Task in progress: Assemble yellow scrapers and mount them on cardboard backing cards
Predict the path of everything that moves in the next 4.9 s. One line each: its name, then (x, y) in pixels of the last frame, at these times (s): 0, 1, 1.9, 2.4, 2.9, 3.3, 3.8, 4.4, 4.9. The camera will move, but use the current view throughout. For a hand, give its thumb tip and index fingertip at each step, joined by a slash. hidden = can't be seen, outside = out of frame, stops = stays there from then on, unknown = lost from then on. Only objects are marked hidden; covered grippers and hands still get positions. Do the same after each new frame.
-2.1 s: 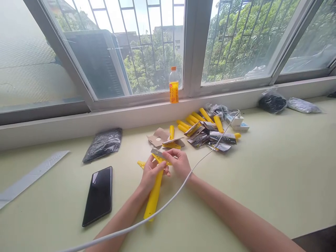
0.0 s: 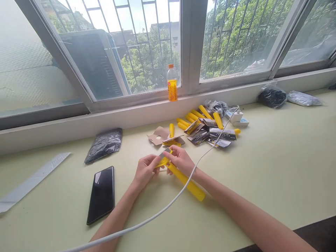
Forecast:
yellow scraper handle: (183, 178) (183, 176) (184, 175) (183, 174) (183, 173) (183, 173) (174, 160) (181, 159) (183, 159)
left hand: (161, 156)/(162, 162) (160, 158)/(164, 158) (160, 157)/(162, 157) (159, 157)/(160, 158) (159, 157)/(161, 156) (156, 155)/(161, 156) (157, 159)/(161, 157) (156, 161)/(159, 163) (157, 162)/(159, 163)
right hand: (163, 151)/(169, 155) (163, 151)/(167, 156) (167, 152)/(171, 154) (166, 150)/(167, 158) (165, 150)/(168, 159) (161, 154)/(166, 159) (165, 161)/(166, 161) (172, 162)/(165, 161) (173, 162)/(166, 161)

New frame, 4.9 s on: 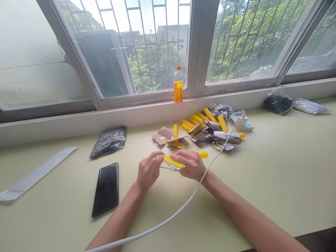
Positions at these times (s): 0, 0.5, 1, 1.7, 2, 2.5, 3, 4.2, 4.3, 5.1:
yellow scraper handle: (188, 159) (188, 158) (194, 156) (196, 156) (196, 158) (195, 157) (193, 158) (189, 158) stops
metal scraper blade: hidden hidden (176, 146) (176, 146) (176, 146) (173, 148) (171, 152) (170, 153) (170, 152) hidden
yellow blade clamp plate: (153, 164) (153, 164) (153, 164) (154, 160) (153, 157) (150, 153) (157, 153) (166, 155) stops
left hand: (162, 160)/(163, 162) (160, 161)/(163, 162) (157, 153)/(156, 150) (151, 161)/(153, 161) (149, 159)/(152, 156) (151, 149)/(149, 150) (160, 156)/(153, 143) (165, 158)/(167, 161) (165, 158)/(167, 161) (164, 159)/(167, 158)
right hand: (178, 161)/(171, 160) (176, 162)/(171, 159) (174, 149)/(178, 153) (176, 148)/(183, 154) (175, 150)/(183, 155) (174, 150)/(182, 156) (172, 153)/(181, 158) (166, 160)/(176, 159) (166, 160)/(175, 159) (169, 160)/(173, 160)

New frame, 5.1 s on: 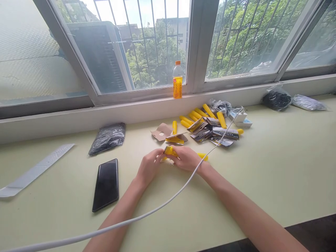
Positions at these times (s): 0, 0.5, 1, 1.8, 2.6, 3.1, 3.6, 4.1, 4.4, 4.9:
yellow scraper handle: (188, 154) (188, 153) (188, 154) (185, 152) (186, 153) (190, 144) (194, 160) (195, 160) stops
yellow blade clamp plate: (166, 152) (167, 151) (169, 152) (173, 154) (173, 153) hidden hidden hidden hidden hidden
left hand: (163, 155)/(166, 154) (162, 155)/(166, 156) (164, 158)/(167, 157) (161, 159)/(170, 155) (162, 158)/(168, 154) (165, 160)/(166, 154) (168, 159)/(171, 162) (174, 167)/(175, 163) (173, 163)/(173, 157) (167, 158)/(168, 160)
right hand: (168, 156)/(172, 156) (170, 155)/(172, 156) (169, 155)/(172, 157) (173, 156)/(169, 153) (171, 156)/(169, 155) (179, 139)/(185, 145) (179, 140)/(182, 145) (184, 139)/(186, 144) (182, 139)/(184, 144) (179, 140)/(183, 146)

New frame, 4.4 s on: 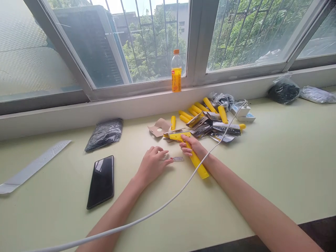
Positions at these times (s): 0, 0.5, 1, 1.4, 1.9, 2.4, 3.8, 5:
yellow scraper handle: (194, 157) (194, 159) (189, 151) (187, 149) (186, 152) (186, 152) (158, 132) (164, 137)
small clear-handled screwdriver: (174, 159) (174, 159) (174, 159) (174, 159) (174, 159) (174, 159) (174, 159) (165, 160)
left hand: (170, 160)/(170, 154) (164, 155)/(165, 157) (158, 146)/(158, 145) (169, 155)/(171, 155) (166, 156)/(172, 157) (166, 157)/(172, 159) (143, 141)/(142, 141) (150, 142)/(149, 143)
right hand: (180, 135)/(182, 141) (176, 136)/(181, 142) (176, 155)/(175, 159) (176, 153)/(168, 156) (173, 157)/(168, 160) (173, 157)/(169, 160) (170, 156)/(171, 158) (177, 158)/(175, 165)

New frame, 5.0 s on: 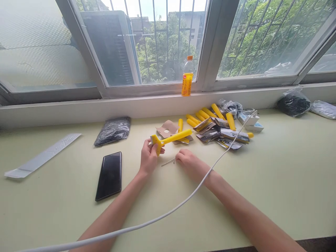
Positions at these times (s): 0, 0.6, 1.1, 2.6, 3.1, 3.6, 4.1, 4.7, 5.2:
yellow scraper handle: (173, 138) (178, 140) (185, 147) (171, 138) (173, 140) (174, 140) (176, 142) (180, 145) (179, 146)
left hand: (159, 142)/(157, 142) (162, 143)/(159, 143) (170, 148)/(169, 148) (158, 141)/(157, 141) (160, 142)/(159, 144) (161, 142)/(160, 143) (162, 142)/(160, 143) (165, 145)/(164, 145) (168, 147)/(167, 147)
right hand: (184, 160)/(182, 167) (176, 162)/(176, 168) (174, 157)/(171, 158) (176, 168)/(177, 167) (175, 166)/(176, 171) (180, 166)/(180, 172) (179, 167)/(181, 170) (174, 156)/(173, 158) (177, 147)/(178, 146)

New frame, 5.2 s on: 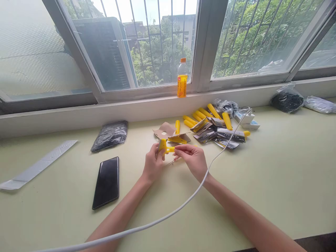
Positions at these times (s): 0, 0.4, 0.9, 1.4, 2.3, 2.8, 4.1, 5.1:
yellow scraper handle: (176, 148) (178, 147) (177, 148) (177, 147) (179, 148) (181, 148) (185, 152) (184, 150)
left hand: (165, 149)/(165, 149) (164, 149)/(164, 149) (163, 148)/(163, 148) (163, 149)/(163, 148) (165, 150)/(166, 148) (166, 150)/(167, 148) (169, 154)/(173, 151) (168, 153)/(170, 150)
right hand: (174, 149)/(175, 149) (175, 152)/(174, 150) (172, 156)/(173, 156) (173, 156)/(170, 155) (170, 155)/(170, 156) (171, 152)/(172, 152) (175, 152)/(173, 156) (173, 150)/(175, 146)

